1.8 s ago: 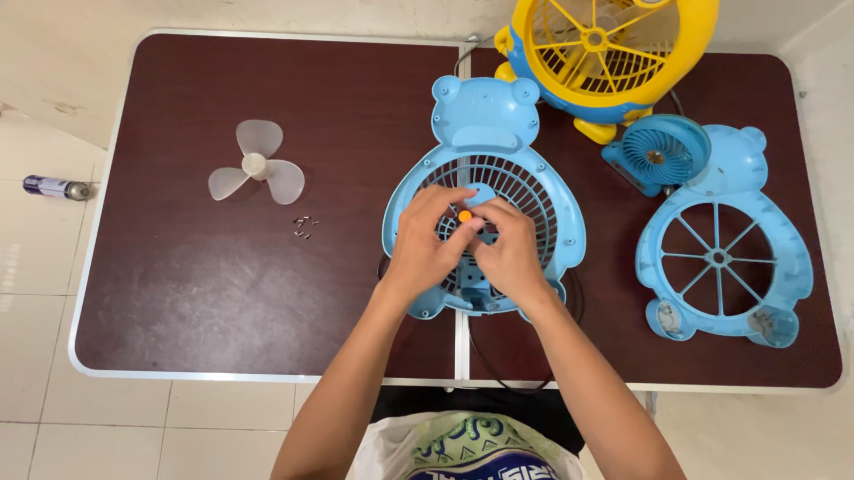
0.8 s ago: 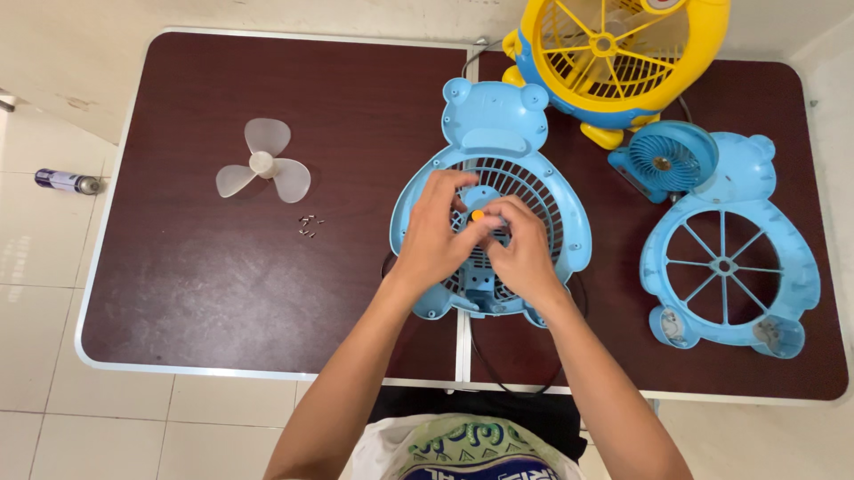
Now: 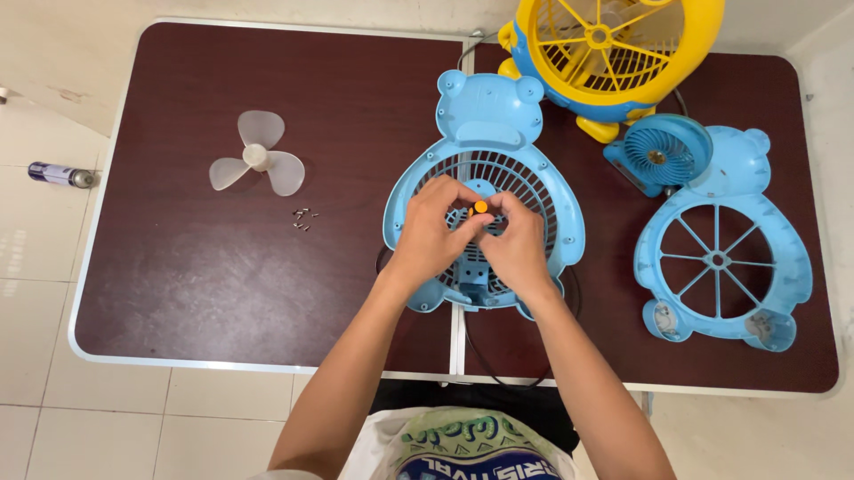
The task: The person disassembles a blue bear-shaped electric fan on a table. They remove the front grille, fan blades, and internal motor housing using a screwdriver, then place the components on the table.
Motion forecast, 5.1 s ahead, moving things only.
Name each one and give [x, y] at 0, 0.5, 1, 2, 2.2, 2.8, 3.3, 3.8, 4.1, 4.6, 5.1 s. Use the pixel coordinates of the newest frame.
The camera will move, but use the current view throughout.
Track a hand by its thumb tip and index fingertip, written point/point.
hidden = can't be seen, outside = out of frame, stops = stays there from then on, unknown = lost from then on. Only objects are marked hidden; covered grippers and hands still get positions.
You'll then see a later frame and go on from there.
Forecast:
left hand: [490, 218]/[478, 201] [472, 219]/[490, 192] [491, 226]/[461, 209] [492, 227]/[462, 207] [482, 219]/[476, 191] [486, 224]/[460, 203] [480, 221]/[490, 192] [493, 225]/[469, 196] [477, 219]/[478, 194] [481, 218]/[466, 198] [478, 214]/[460, 195]
right hand: [471, 222]/[483, 206] [478, 227]/[465, 203] [472, 229]/[478, 207] [479, 229]/[480, 208] [477, 223]/[476, 202] [471, 229]/[485, 210] [476, 222]/[482, 203] [478, 225]/[480, 202] [475, 223]/[468, 201] [470, 225]/[471, 204] [482, 233]/[478, 207]

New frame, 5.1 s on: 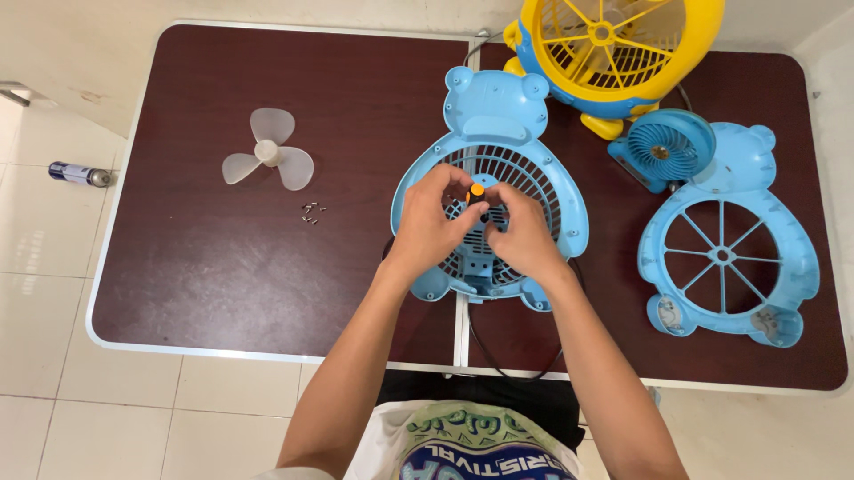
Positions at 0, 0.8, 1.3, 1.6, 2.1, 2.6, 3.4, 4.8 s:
black and orange screwdriver: [475, 195] [478, 198] [482, 198] [482, 198] [486, 197] [513, 197] [513, 206] [513, 207]
left hand: [485, 206]/[468, 186] [487, 209]/[473, 191] [486, 211]/[488, 186] [489, 213]/[485, 189] [491, 213]/[491, 189] [513, 212]/[521, 182] [509, 217]/[523, 195] [512, 213]/[526, 197]
right hand: [488, 226]/[485, 200] [483, 225]/[481, 199] [485, 219]/[481, 203] [486, 217]/[481, 200] [482, 220]/[485, 204] [511, 219]/[513, 204] stops

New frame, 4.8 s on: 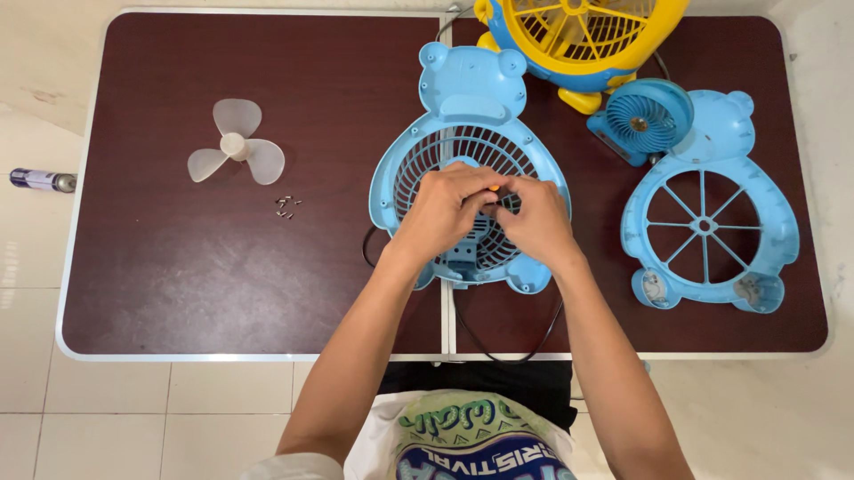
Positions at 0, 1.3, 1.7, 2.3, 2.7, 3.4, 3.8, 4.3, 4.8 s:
left hand: [492, 199]/[504, 181] [506, 199]/[494, 173] [498, 189]/[512, 169] [507, 202]/[500, 178] [492, 200]/[507, 177] [505, 200]/[494, 177] [495, 191]/[496, 171] [512, 201]/[494, 175] [503, 202]/[492, 180]

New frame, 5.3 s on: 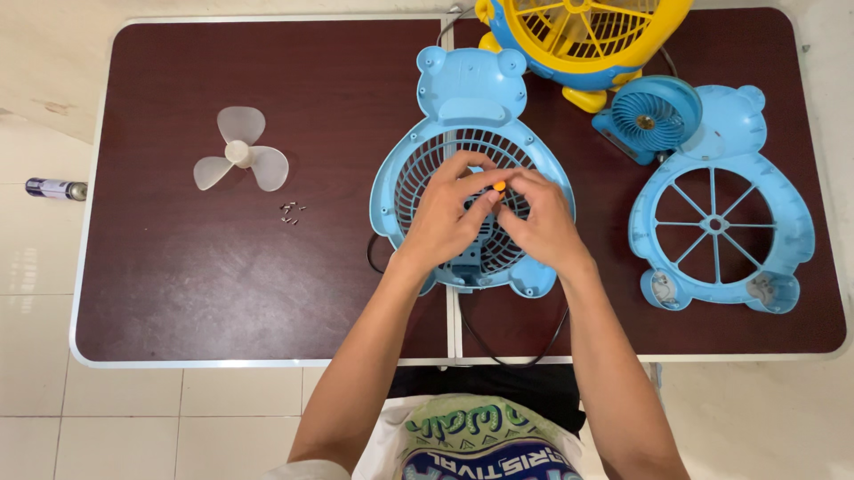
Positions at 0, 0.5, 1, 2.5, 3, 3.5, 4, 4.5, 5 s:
black and orange screwdriver: [499, 189] [495, 188] [496, 192] [498, 190] [495, 191] [496, 193] [507, 165] [478, 127] [472, 130]
left hand: [496, 198]/[509, 173] [506, 195]/[505, 169] [515, 208]/[486, 181] [507, 206]/[496, 172] [511, 210]/[489, 181] [507, 210]/[486, 185] [474, 170]/[477, 144] [482, 145]/[482, 108] [476, 140]/[474, 116]
right hand: [496, 208]/[493, 184] [495, 208]/[502, 186] [494, 213]/[505, 186] [495, 209]/[504, 184] [497, 215]/[504, 187] [497, 216]/[504, 188] [498, 181]/[507, 156] [480, 146]/[482, 126] [472, 147]/[477, 129]

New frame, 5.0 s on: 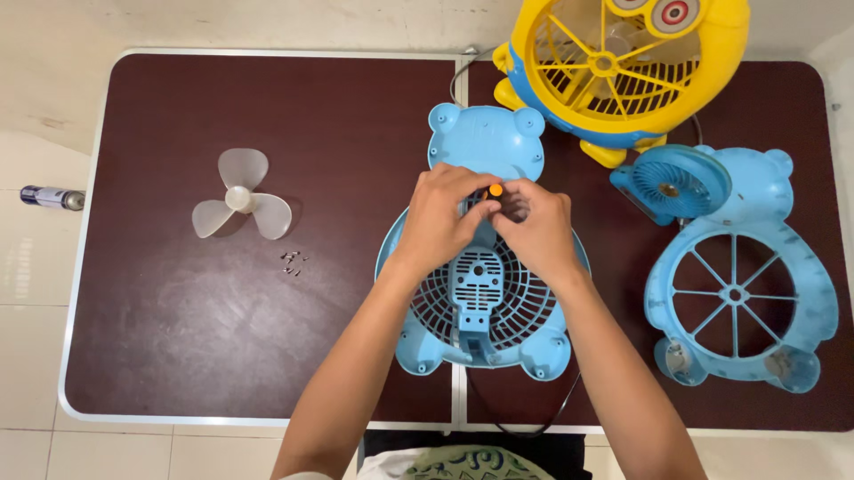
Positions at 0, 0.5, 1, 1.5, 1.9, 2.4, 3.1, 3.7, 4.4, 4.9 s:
left hand: [497, 207]/[497, 184] [494, 208]/[494, 183] [492, 206]/[498, 183] [491, 209]/[495, 187] [491, 212]/[493, 191] [494, 210]/[488, 191] [481, 210]/[499, 188] [494, 215]/[482, 197] [491, 207]/[493, 193] [500, 210]/[483, 200]

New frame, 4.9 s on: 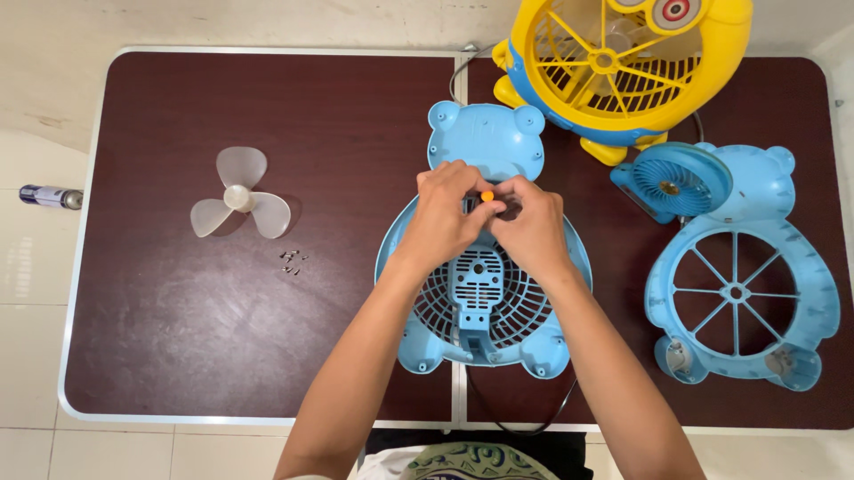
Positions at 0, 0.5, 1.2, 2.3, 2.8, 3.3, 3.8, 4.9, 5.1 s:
left hand: [501, 209]/[484, 199] [489, 200]/[503, 186] [508, 211]/[478, 198] [508, 207]/[487, 187] [499, 207]/[484, 193] [498, 204]/[495, 181] [500, 203]/[483, 189] [506, 211]/[480, 192] [498, 204]/[503, 182]

